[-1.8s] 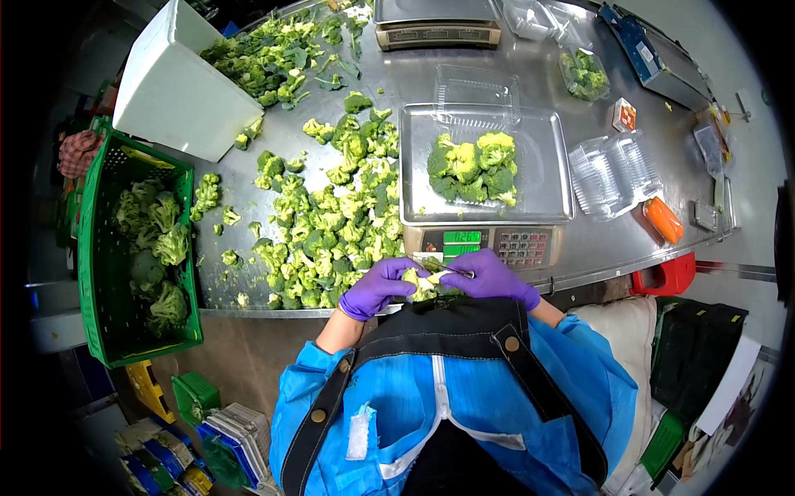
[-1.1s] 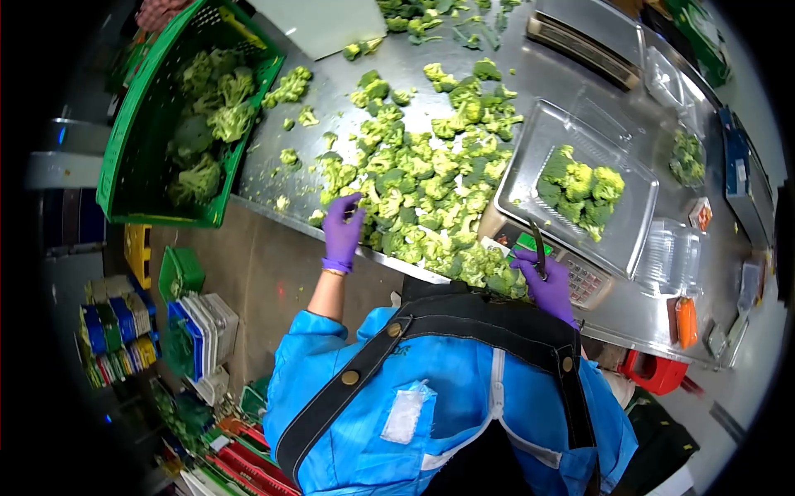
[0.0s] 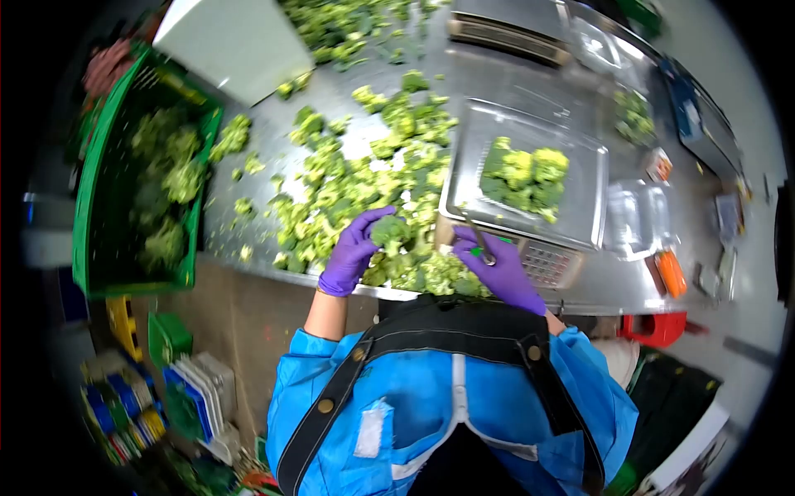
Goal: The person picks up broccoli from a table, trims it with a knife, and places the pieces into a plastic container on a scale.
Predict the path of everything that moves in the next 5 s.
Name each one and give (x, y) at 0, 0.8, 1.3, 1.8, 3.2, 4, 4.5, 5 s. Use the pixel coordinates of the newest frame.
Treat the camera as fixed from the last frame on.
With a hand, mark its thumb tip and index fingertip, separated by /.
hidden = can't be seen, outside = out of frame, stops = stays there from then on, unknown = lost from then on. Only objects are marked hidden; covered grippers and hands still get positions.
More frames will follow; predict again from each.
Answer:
curved knife: (479, 239) (595, 211) (593, 213) (592, 215) (625, 230) (619, 226) (605, 224) (602, 223)
broccoli floret: (390, 232) hidden hidden (513, 140) stops
broccoli floret: hidden hidden hidden (298, 229) (506, 186) (500, 187) stops
left hand: (384, 243)/(391, 210) (514, 147)/(520, 128) (521, 143)/(510, 129) (304, 227)/(289, 219) (494, 196)/(514, 171) (442, 196)/(434, 163) (267, 276)/(254, 273) (294, 263)/(280, 247)
right hand: (461, 256)/(459, 231) (568, 212)/(573, 195) (563, 211)/(565, 197) (558, 205)/(555, 191) (597, 219)/(595, 208) (590, 217)/(587, 207) (572, 209)/(568, 197) (570, 209)/(566, 197)

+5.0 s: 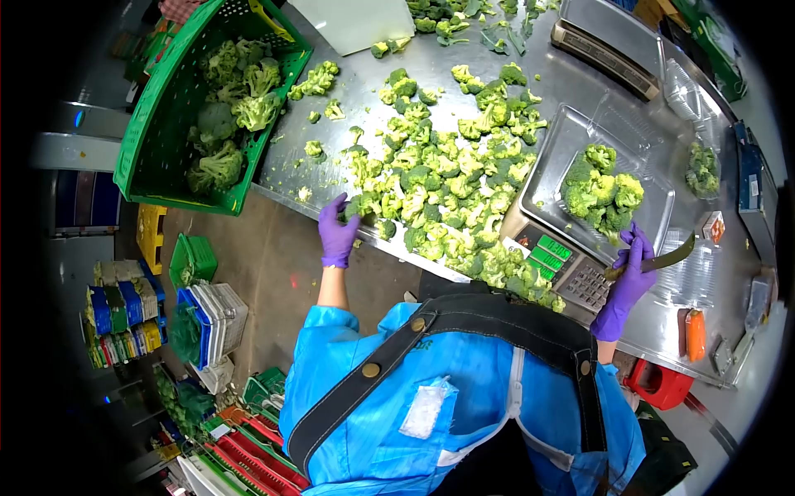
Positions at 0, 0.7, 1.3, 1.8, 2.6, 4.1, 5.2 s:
curved knife: (661, 260) (671, 267) (674, 276) (673, 253) (669, 220) (658, 194) (675, 278)
dark green broccoli floret: (354, 208) (564, 209) (632, 229) stops
left hand: (357, 215)/(346, 196) (551, 217)/(566, 194) (576, 231)/(604, 224) (580, 213)/(575, 156) (584, 224)/(574, 155) (627, 204)/(635, 186) (600, 149)/(599, 128)
right hand: (637, 238)/(636, 226) (647, 248)/(645, 236) (654, 257)/(653, 246) (606, 243)/(644, 222) (645, 217)/(664, 207) (637, 198)/(639, 193) (642, 288)/(637, 282)

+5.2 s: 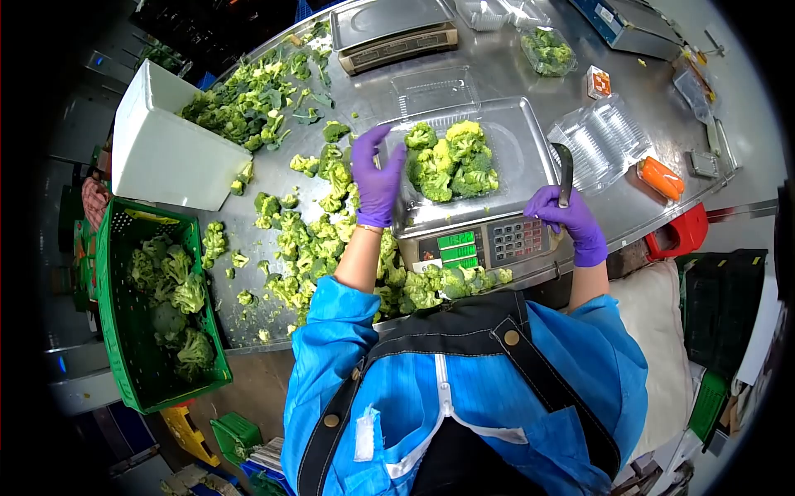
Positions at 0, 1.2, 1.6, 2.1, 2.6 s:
curved knife: (565, 174) (567, 205) (562, 211) (541, 202) (546, 201)
left hand: (402, 146)/(389, 130) (451, 145)/(443, 111) (450, 147)/(446, 116) (450, 161)/(454, 132) (428, 158)/(439, 124)
right hand: (539, 213)/(533, 211) (535, 241)/(523, 231) (535, 251)/(519, 233) (520, 240)/(496, 230) (524, 237)/(500, 228)

